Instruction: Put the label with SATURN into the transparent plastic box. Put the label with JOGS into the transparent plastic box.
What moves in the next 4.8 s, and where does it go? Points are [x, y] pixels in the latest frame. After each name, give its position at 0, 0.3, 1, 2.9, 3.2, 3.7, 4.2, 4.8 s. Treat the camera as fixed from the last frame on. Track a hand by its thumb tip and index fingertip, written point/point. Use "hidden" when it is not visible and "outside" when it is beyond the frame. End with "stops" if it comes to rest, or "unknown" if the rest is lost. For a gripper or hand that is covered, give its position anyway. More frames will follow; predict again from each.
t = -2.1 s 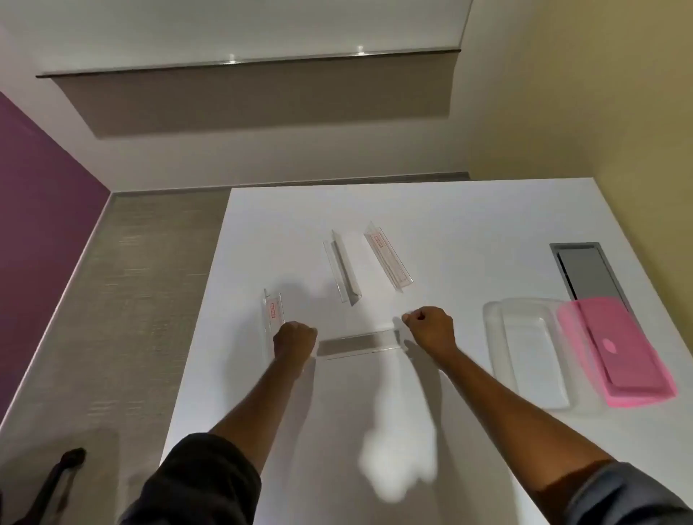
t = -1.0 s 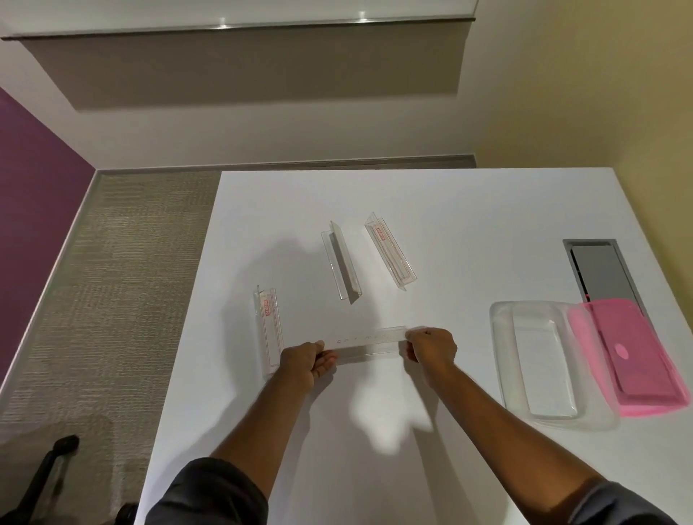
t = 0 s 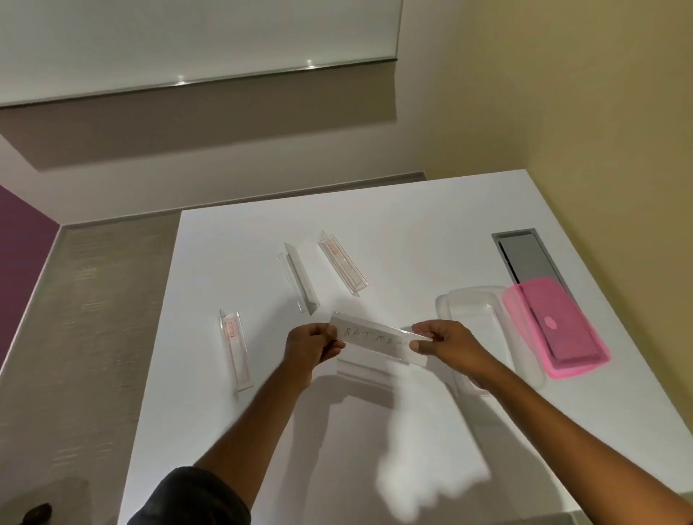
clear label holder marked SATURN: [377, 339] [415, 342] [471, 341] [463, 339] stops
left hand: [334, 331]/[337, 332] [381, 317]/[381, 323] [457, 325]/[453, 321] [486, 347]/[493, 342] [449, 334]/[453, 325] [341, 355]/[346, 347] [241, 369]/[246, 360] [219, 384]/[225, 372]
right hand: [414, 348]/[412, 332] [451, 365]/[451, 359] [494, 370]/[487, 348] [483, 356]/[501, 367] [478, 328]/[473, 331] [370, 339]/[365, 343] [284, 361]/[282, 365] [228, 375]/[236, 378]

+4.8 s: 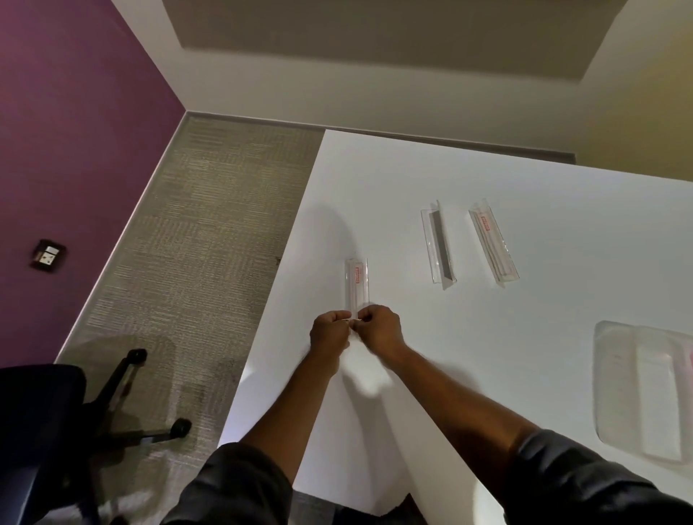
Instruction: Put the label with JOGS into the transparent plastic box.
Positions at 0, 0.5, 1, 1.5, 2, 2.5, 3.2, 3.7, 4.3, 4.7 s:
clear label holder marked JOGS: [357, 296] [354, 295] [355, 304] [367, 300] [392, 307] [422, 328] [506, 355] [609, 376] [683, 404] [666, 405]
left hand: [344, 330]/[348, 318] [344, 322]/[348, 320] [360, 307]/[360, 305] [385, 301]/[379, 304] [369, 302]/[377, 303] [391, 307]/[399, 306] [490, 321]/[503, 323] [604, 329]/[619, 335] outside outside/[676, 399]
right hand: [355, 324]/[361, 330] [364, 325]/[364, 331] [381, 327]/[369, 327] [374, 339]/[394, 302] [421, 346]/[422, 321] [455, 360]/[446, 335] [543, 400]/[529, 377] [648, 420]/[629, 393] outside outside

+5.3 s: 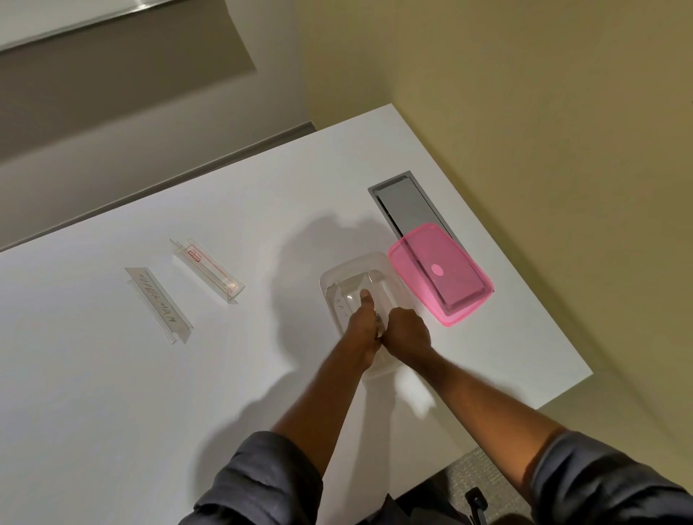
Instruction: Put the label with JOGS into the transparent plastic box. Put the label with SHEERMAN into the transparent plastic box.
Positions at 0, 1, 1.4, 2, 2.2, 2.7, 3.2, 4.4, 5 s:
clear label holder marked SHEERMAN: [159, 305] [159, 305] [159, 305] [159, 305] [158, 299] [166, 302] [181, 312] [253, 342] [339, 328]
left hand: [368, 293]/[379, 319] [342, 304]/[350, 304] [243, 326]/[255, 319] [166, 331]/[170, 334] [168, 322]/[168, 324] [165, 331]/[165, 327] [179, 345]/[175, 341] [206, 344]/[216, 338] [302, 319]/[314, 319]
right hand: [385, 324]/[391, 333] [361, 308]/[365, 309] [266, 321]/[270, 327] [192, 340]/[205, 338] [185, 336]/[194, 330] [190, 335]/[207, 332] [182, 340]/[196, 341] [280, 377]/[275, 366] [353, 349]/[349, 336]

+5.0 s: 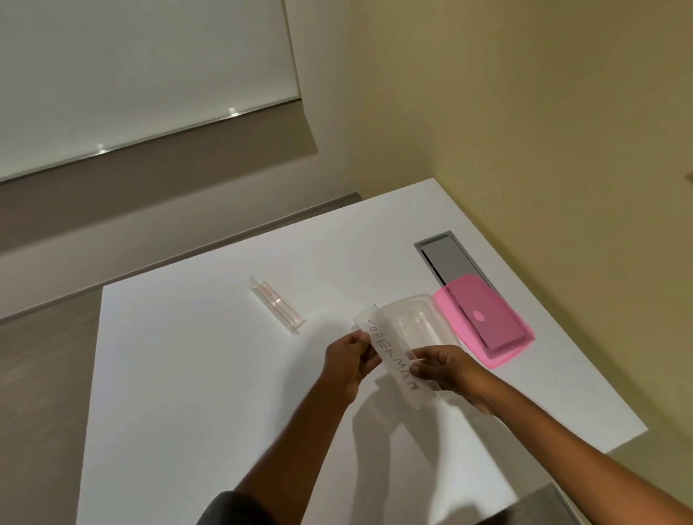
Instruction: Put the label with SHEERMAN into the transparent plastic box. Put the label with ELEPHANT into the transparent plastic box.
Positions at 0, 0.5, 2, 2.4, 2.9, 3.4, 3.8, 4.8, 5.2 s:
clear label holder marked SHEERMAN: [394, 355] [425, 352] stops
clear label holder marked ELEPHANT: [278, 304] [278, 304] [278, 304] [278, 304] [278, 304] [278, 304] [276, 301] [273, 324] [276, 327]
left hand: [366, 341]/[375, 342] [422, 357]/[426, 344] [424, 357]/[431, 349] [427, 357]/[434, 351] [392, 336]/[408, 327] [298, 338]/[302, 324] [279, 332]/[277, 319] [271, 329]/[269, 328] [269, 328]/[273, 329]
right hand: [411, 367]/[405, 359] [442, 358]/[439, 353] [434, 352]/[439, 354] [438, 354]/[442, 357] [399, 331]/[398, 329] [308, 326]/[313, 319] [290, 321]/[294, 312] [294, 336]/[287, 327] [297, 339]/[300, 322]

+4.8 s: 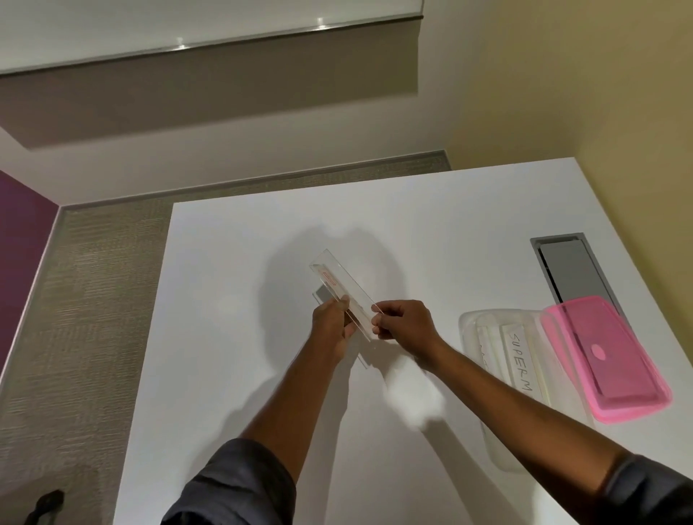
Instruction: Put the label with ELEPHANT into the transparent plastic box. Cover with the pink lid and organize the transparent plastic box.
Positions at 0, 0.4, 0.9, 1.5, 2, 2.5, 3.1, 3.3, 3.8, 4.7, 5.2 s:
clear label holder marked ELEPHANT: [346, 294] [353, 303] [369, 315] [382, 341] [427, 346] [509, 363] [523, 382] [516, 380] [509, 382] [537, 380] [537, 380]
left hand: [348, 304]/[343, 300] [352, 306]/[355, 308] [346, 321]/[362, 324] [360, 359]/[367, 352] [402, 360]/[408, 355] [485, 365]/[495, 361] [522, 385]/[524, 365] [524, 385]/[517, 370] [520, 378]/[507, 375] [583, 377]/[595, 374] [676, 425]/[682, 432]
right hand: [378, 323]/[371, 311] [386, 332]/[390, 310] [402, 360]/[401, 325] [437, 359]/[422, 345] [484, 364]/[470, 346] [543, 395]/[525, 361] [533, 401]/[533, 376] [520, 394]/[524, 371] [506, 389]/[511, 381] [595, 393]/[593, 393] [659, 420]/[654, 424]

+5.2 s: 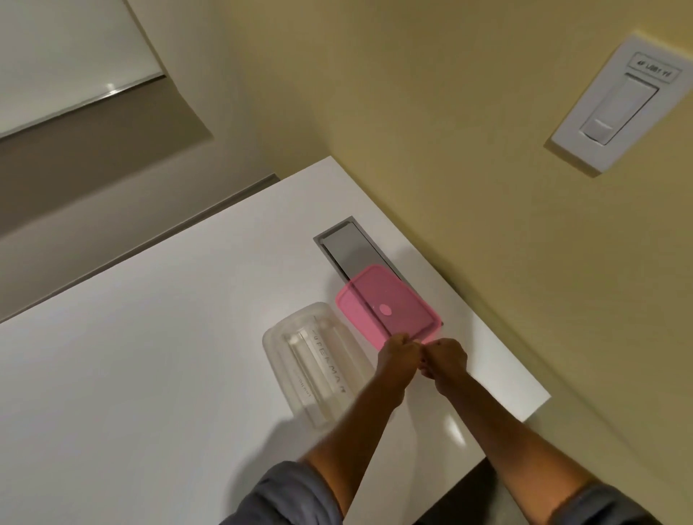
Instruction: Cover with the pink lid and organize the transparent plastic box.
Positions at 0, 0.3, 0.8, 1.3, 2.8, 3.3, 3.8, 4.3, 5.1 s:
pink plastic lid: [389, 312] [388, 312] [395, 306] [381, 314] [323, 356] [323, 361] [325, 363] stops
left hand: [415, 350]/[421, 354] [418, 347]/[422, 347] [419, 335]/[425, 338] [419, 302]/[386, 307] [287, 399]/[280, 394] [286, 409]/[281, 394] [290, 407]/[282, 394] [286, 402]/[285, 397] [266, 333]/[268, 330]
right hand: [423, 348]/[421, 352] [424, 340]/[421, 348] [424, 344]/[429, 348] [422, 352]/[430, 354] [365, 366]/[366, 355] [361, 369]/[362, 358] [363, 369]/[363, 356] [365, 364]/[365, 364] [319, 307]/[324, 302]

